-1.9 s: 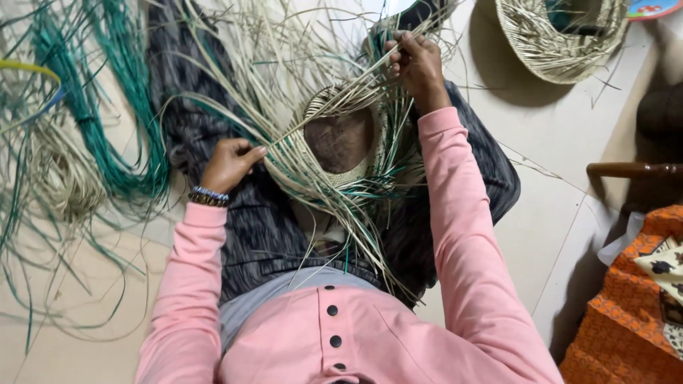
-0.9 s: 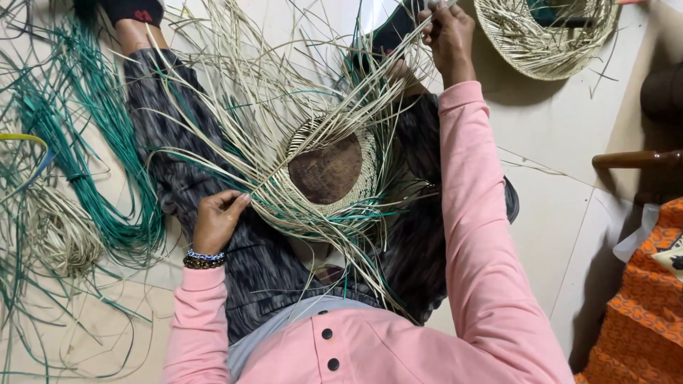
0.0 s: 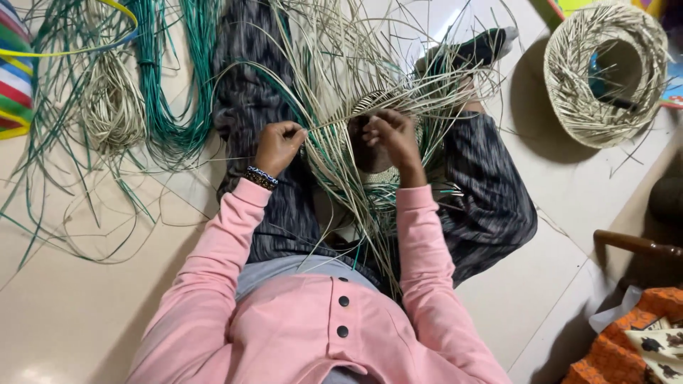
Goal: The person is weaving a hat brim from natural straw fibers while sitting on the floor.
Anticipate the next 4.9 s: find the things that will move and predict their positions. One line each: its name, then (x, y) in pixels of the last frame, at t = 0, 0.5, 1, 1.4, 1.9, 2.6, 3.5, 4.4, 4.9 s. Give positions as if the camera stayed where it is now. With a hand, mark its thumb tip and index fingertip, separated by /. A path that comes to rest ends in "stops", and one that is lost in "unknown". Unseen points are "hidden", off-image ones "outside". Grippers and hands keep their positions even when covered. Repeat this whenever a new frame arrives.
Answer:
left hand: (303, 133)/(305, 133) (303, 131)/(304, 132) (304, 134)/(306, 135) (303, 134)/(304, 136) (305, 137)/(305, 142) (303, 136)/(305, 140) (315, 141)/(315, 132) (317, 137)/(318, 126) (313, 129)/(308, 137)
right hand: (373, 119)/(372, 113) (381, 110)/(373, 123) (344, 124)/(346, 121) (352, 140)/(337, 112) (310, 142)/(305, 138) (309, 139)/(315, 135) (311, 129)/(324, 126) (328, 140)/(321, 127) (320, 138)/(320, 133)

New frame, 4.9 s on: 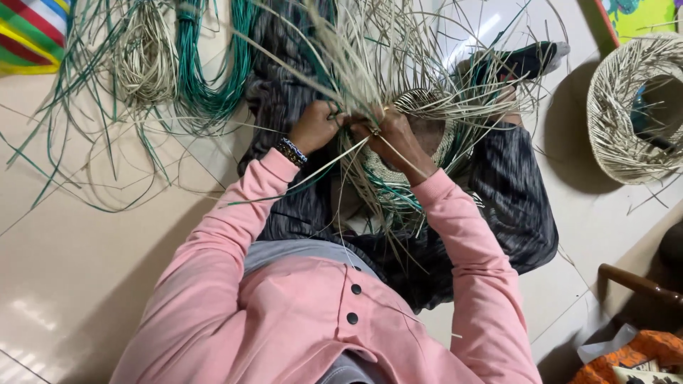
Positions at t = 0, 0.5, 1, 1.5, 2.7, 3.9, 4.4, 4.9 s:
left hand: (344, 117)/(337, 125) (343, 116)/(337, 129) (344, 131)/(339, 138) (347, 130)/(349, 127) (354, 119)/(335, 126) (361, 114)/(336, 125) (349, 128)/(358, 116) (357, 124)/(344, 129)
right hand: (353, 127)/(354, 122) (352, 136)/(355, 130) (348, 118)/(357, 113) (357, 120)/(363, 120) (360, 139)/(350, 132) (365, 133)/(362, 129) (367, 110)/(369, 108) (375, 120)/(375, 118)

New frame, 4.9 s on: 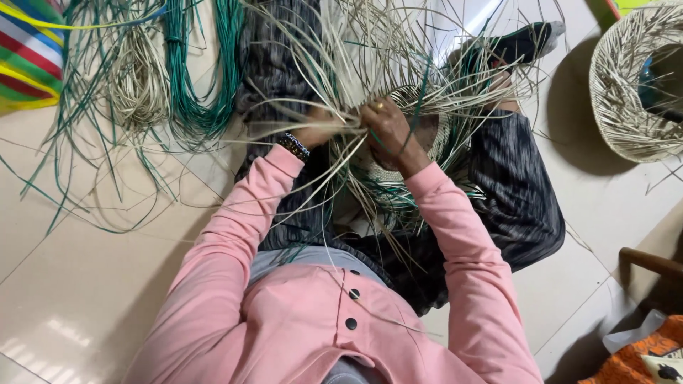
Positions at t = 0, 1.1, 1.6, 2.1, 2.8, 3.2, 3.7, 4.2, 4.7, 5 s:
left hand: (346, 122)/(333, 128) (352, 116)/(344, 120) (346, 115)/(337, 109) (341, 121)/(336, 117) (361, 111)/(350, 112) (339, 103)/(341, 94) (358, 114)/(353, 100) (364, 114)/(357, 98) (355, 103)/(347, 108) (354, 110)/(355, 105)
right hand: (359, 119)/(359, 117) (362, 123)/(362, 124) (359, 121)/(364, 123) (364, 119)/(364, 116) (368, 122)/(364, 122) (368, 106)/(365, 102) (371, 97)/(368, 91) (371, 120)/(369, 119) (381, 111)/(384, 110) (379, 116)/(381, 112)

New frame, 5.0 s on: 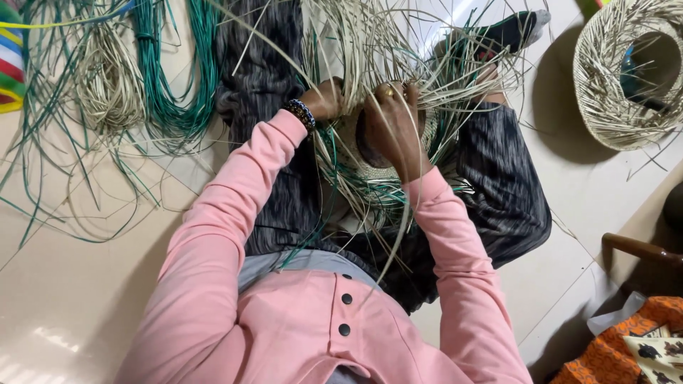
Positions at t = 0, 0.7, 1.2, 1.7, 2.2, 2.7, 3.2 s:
partly woven straw hat with loose green and natural fibers: (386, 132) (384, 132) (384, 136) (378, 135) (381, 137) (375, 133) (367, 135)
left hand: (339, 105)/(340, 99) (363, 120)/(342, 111) (343, 32)/(345, 35) (345, 115)/(314, 101) (320, 124)/(299, 133) (253, 160)/(252, 163) (171, 204)/(174, 209)
right hand: (365, 112)/(367, 108) (348, 120)/(344, 111) (329, 196)/(312, 219) (369, 103)/(330, 112) (316, 189)/(322, 205) (312, 188)/(308, 187) (317, 186)/(310, 179)

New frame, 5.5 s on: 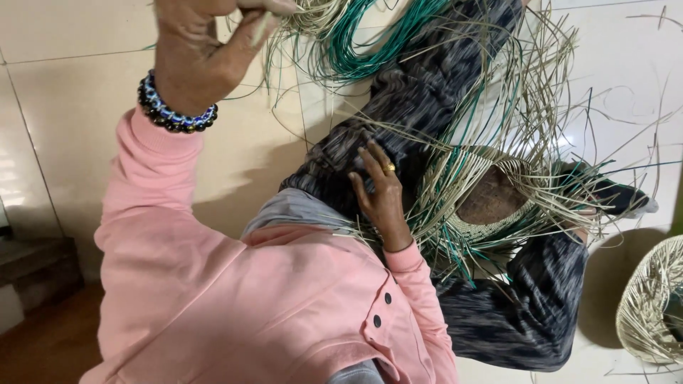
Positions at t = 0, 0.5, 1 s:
left hand: (276, 15)/(293, 12) (287, 6)/(291, 14) (249, 61)/(259, 55)
right hand: (352, 175)/(360, 152) (367, 195)/(368, 182) (370, 197)/(370, 184)

